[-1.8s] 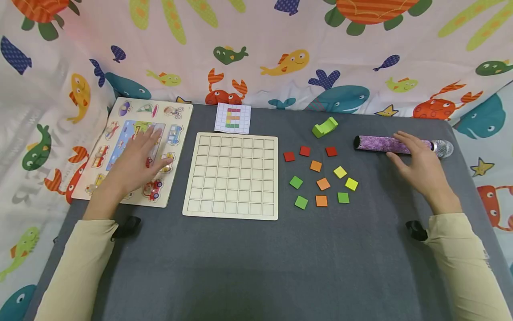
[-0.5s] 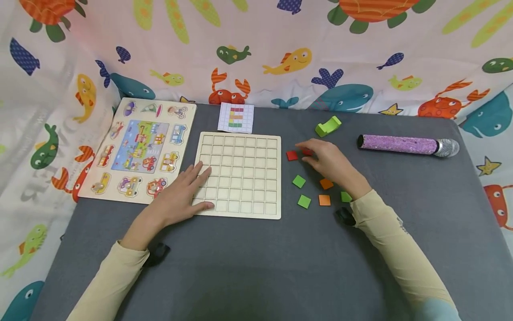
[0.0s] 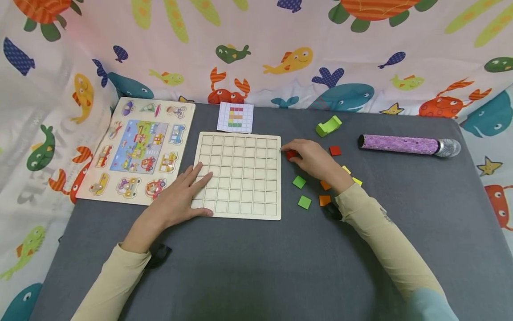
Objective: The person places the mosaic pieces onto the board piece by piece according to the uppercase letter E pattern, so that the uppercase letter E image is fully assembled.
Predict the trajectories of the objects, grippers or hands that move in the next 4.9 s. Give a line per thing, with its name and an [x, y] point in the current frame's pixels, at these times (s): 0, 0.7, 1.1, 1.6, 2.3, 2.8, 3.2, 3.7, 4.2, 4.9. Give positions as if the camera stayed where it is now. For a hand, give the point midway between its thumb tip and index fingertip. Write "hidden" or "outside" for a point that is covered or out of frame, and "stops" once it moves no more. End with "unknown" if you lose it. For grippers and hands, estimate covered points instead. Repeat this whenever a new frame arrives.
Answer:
red square tile: [291, 154] [273, 149] [246, 149] [227, 149] stops
red square tile: [308, 151] [308, 151] [308, 151] [308, 151] [308, 151] [308, 150] [308, 150] [308, 150] [289, 148] [240, 151]
right hand: [286, 155] [269, 149] [244, 148] [225, 142] [226, 147] [258, 140] [297, 146] [306, 150] [288, 144] [240, 147]

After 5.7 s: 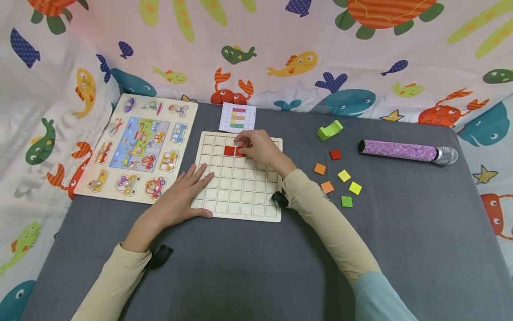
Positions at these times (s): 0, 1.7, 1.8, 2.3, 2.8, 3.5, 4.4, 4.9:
red square tile: [335, 154] [324, 153] [317, 152] [281, 149] [255, 151] [251, 153] stops
right hand: [240, 148] [323, 148] [317, 147] [280, 144] [254, 146] [249, 149] [306, 158] [343, 168]

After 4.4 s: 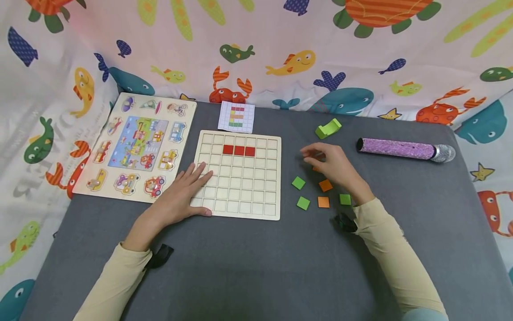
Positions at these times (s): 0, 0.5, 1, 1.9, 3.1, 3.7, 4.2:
yellow square tile: [342, 174] [342, 174] [342, 173] [300, 159] [227, 157] stops
right hand: [304, 156] [342, 167] [340, 168] [298, 154] [227, 154] [224, 156] [240, 151]

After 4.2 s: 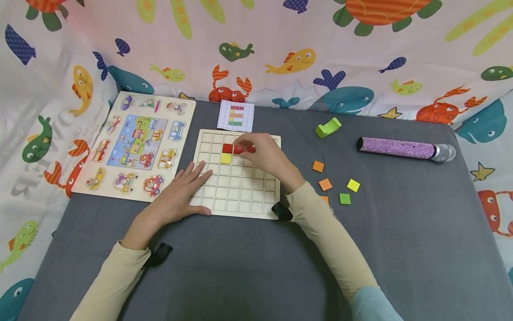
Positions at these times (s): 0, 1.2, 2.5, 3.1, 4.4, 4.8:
orange square tile: [318, 166] [318, 167] [250, 162] [225, 167] stops
right hand: [239, 151] [316, 160] [247, 156] [223, 161] [274, 161] [313, 167]

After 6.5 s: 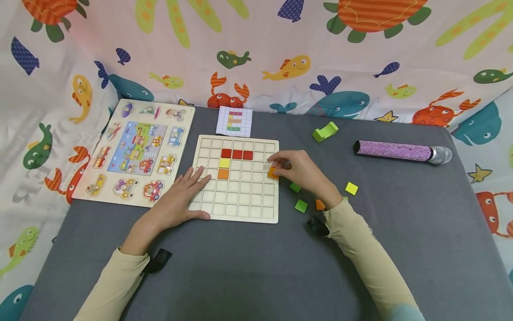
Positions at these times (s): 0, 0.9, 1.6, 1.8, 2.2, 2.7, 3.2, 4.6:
orange square tile: [273, 173] [235, 174] stops
orange square tile: [320, 205] [320, 205] [320, 205] [320, 205] [320, 205] [321, 203] [312, 190] [245, 176]
right hand: [272, 167] [235, 170] [248, 172] [267, 171] [305, 184] [315, 199] [305, 186] [242, 171]

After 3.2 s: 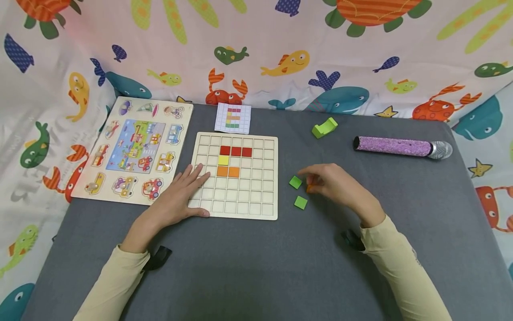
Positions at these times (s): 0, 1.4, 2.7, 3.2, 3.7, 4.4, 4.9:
yellow square tile: [352, 184] [352, 184] [350, 184] [346, 183] [314, 170] [264, 176] [231, 177]
orange square tile: [311, 187] [244, 173] [245, 173] [245, 173] [245, 173] [245, 173] hidden
right hand: [304, 183] [240, 168] [349, 175] [342, 177] [313, 166] [261, 171] [229, 172]

